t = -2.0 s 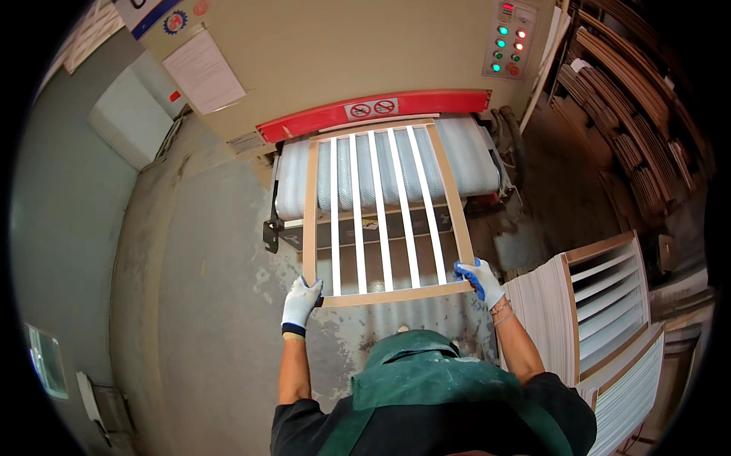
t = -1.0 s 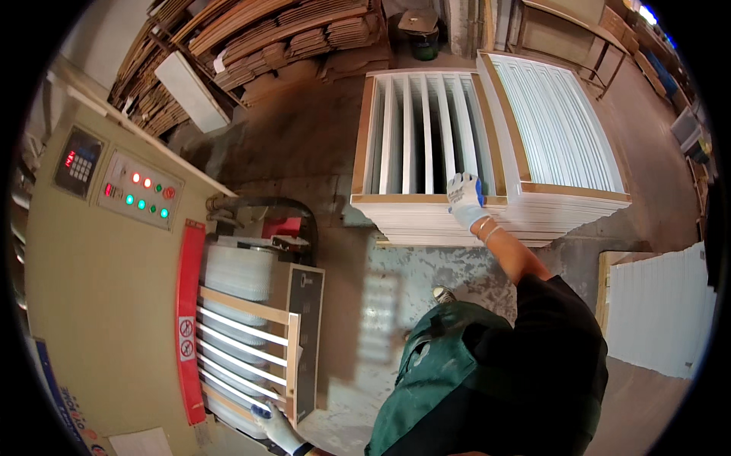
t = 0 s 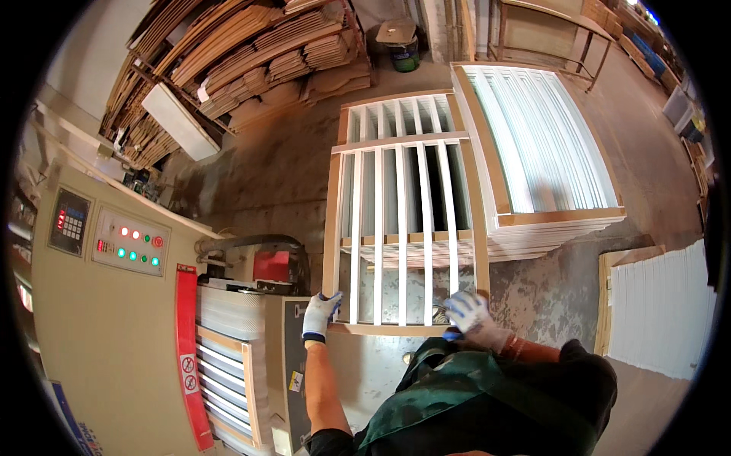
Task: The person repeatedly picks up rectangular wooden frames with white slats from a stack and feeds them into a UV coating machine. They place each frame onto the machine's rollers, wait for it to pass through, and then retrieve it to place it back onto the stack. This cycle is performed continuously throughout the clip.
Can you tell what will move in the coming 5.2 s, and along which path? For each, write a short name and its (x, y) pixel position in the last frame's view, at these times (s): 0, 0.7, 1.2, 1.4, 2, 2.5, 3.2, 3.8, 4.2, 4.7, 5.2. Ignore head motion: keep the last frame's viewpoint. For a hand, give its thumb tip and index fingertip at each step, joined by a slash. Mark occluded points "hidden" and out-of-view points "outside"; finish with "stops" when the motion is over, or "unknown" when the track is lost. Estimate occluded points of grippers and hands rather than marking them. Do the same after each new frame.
wooden frame with white slats: (402, 234) (268, 358) outside outside outside outside outside stops
wooden frame with white slats: (402, 228) (339, 289) (288, 390) (289, 404) (265, 403) (258, 400) (271, 408) (295, 415) stops
left hand: (342, 292)/(334, 299) (331, 378)/(326, 381) (353, 450)/(358, 451) (353, 455)/outside outside outside/(328, 451) outside outside outside stops
right hand: (452, 318)/(456, 294) (458, 306)/(459, 296) (378, 336)/(372, 321) (362, 349)/(359, 336) (324, 351)/(323, 346) (313, 349)/(319, 347) (344, 361)/(347, 354) (375, 376)/(378, 363) (383, 374)/(385, 364) (388, 373)/(391, 361) (380, 373)/(384, 366)

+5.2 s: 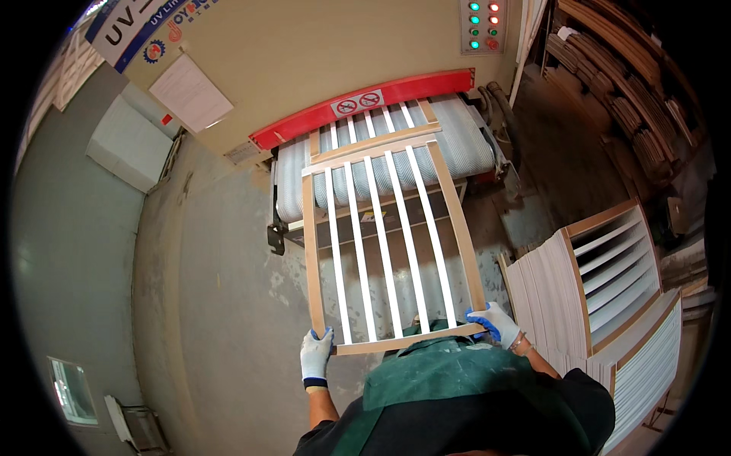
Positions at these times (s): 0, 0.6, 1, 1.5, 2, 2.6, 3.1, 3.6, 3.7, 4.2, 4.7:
wooden frame with white slats: (388, 239) (382, 219) (380, 203) (378, 188) (377, 162) (373, 136) stops
wooden frame with white slats: hidden hidden hidden hidden hidden (629, 290) (607, 293) (586, 262) (571, 249) (444, 240) (413, 217)
wooden frame with white slats: (614, 274) (614, 274) (614, 274) (614, 274) (625, 271) (612, 284) (586, 290) (558, 255) (541, 240) (426, 234) (405, 215)
left hand: (331, 330)/(322, 337) (330, 303)/(318, 308) (330, 289)/(321, 286) (318, 258)/(315, 265) (333, 213)/(319, 202) (512, 255)/(510, 228) (498, 264)/(489, 256) (452, 267)/(441, 261) (428, 273)/(419, 271) (346, 318)/(346, 323) (332, 297)/(333, 305)
right hand: (469, 312)/(471, 311) (469, 279)/(468, 281) (467, 258)/(464, 258) (502, 276)/(506, 271) (577, 321)/(578, 320) (540, 328)/(542, 330) (528, 372)/(535, 376) (535, 350)/(538, 352) (537, 336)/(542, 335) (489, 291)/(498, 285) (477, 264)/(480, 263)

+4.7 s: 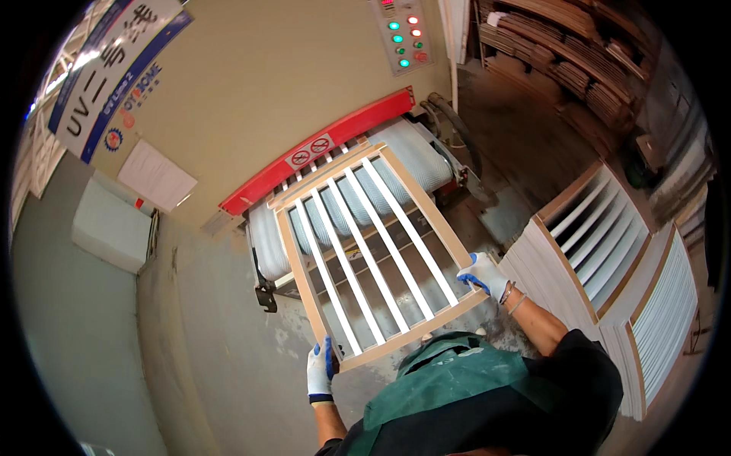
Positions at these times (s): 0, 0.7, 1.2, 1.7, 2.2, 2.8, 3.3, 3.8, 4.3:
wooden frame with white slats: (371, 253) (353, 231) (322, 172) stops
wooden frame with white slats: (371, 251) (354, 230) (356, 231) (365, 257) (371, 275) (371, 279) (371, 278) (366, 269) (355, 251)
left hand: (331, 341)/(335, 349) (320, 323)/(335, 335) (322, 321)/(328, 331) (337, 357)/(335, 364) (344, 374)/(338, 383) (345, 378)/(339, 386) (344, 377)/(338, 383) (338, 365)/(329, 373) (333, 346)/(323, 345)
right hand: (459, 274)/(461, 273) (461, 254)/(461, 259) (455, 253)/(453, 252) (467, 294)/(466, 294) (472, 313)/(472, 313) (471, 318)/(471, 317) (469, 320)/(471, 319) (463, 304)/(464, 305) (452, 277)/(451, 280)

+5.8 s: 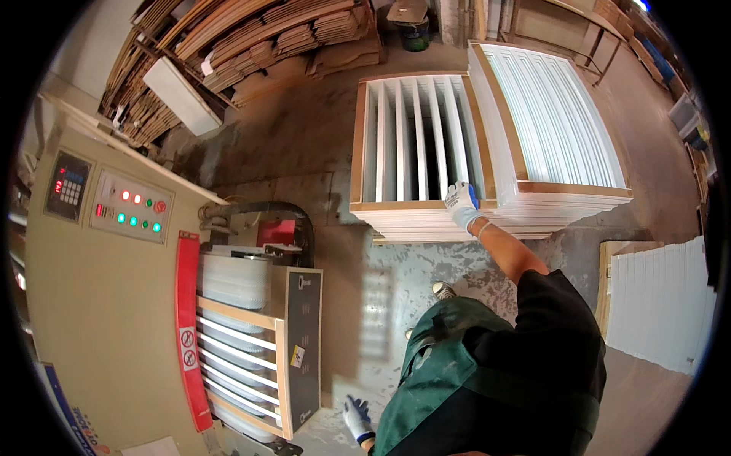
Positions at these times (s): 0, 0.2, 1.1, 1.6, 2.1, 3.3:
pair of wooden frames with white slats: (418, 137) (424, 147) (403, 211) (298, 315) (276, 397) (247, 420)
left hand: (345, 397)/(350, 396) (355, 341)/(358, 341) (367, 289)/(357, 294) (349, 380)/(344, 383) (366, 432)/(371, 434) (316, 432)/(331, 430)
right hand: (456, 203)/(455, 199) (454, 222)/(457, 220) (497, 268)/(500, 268) (447, 265)/(447, 255) (382, 311)/(378, 293) (317, 313)/(318, 312)

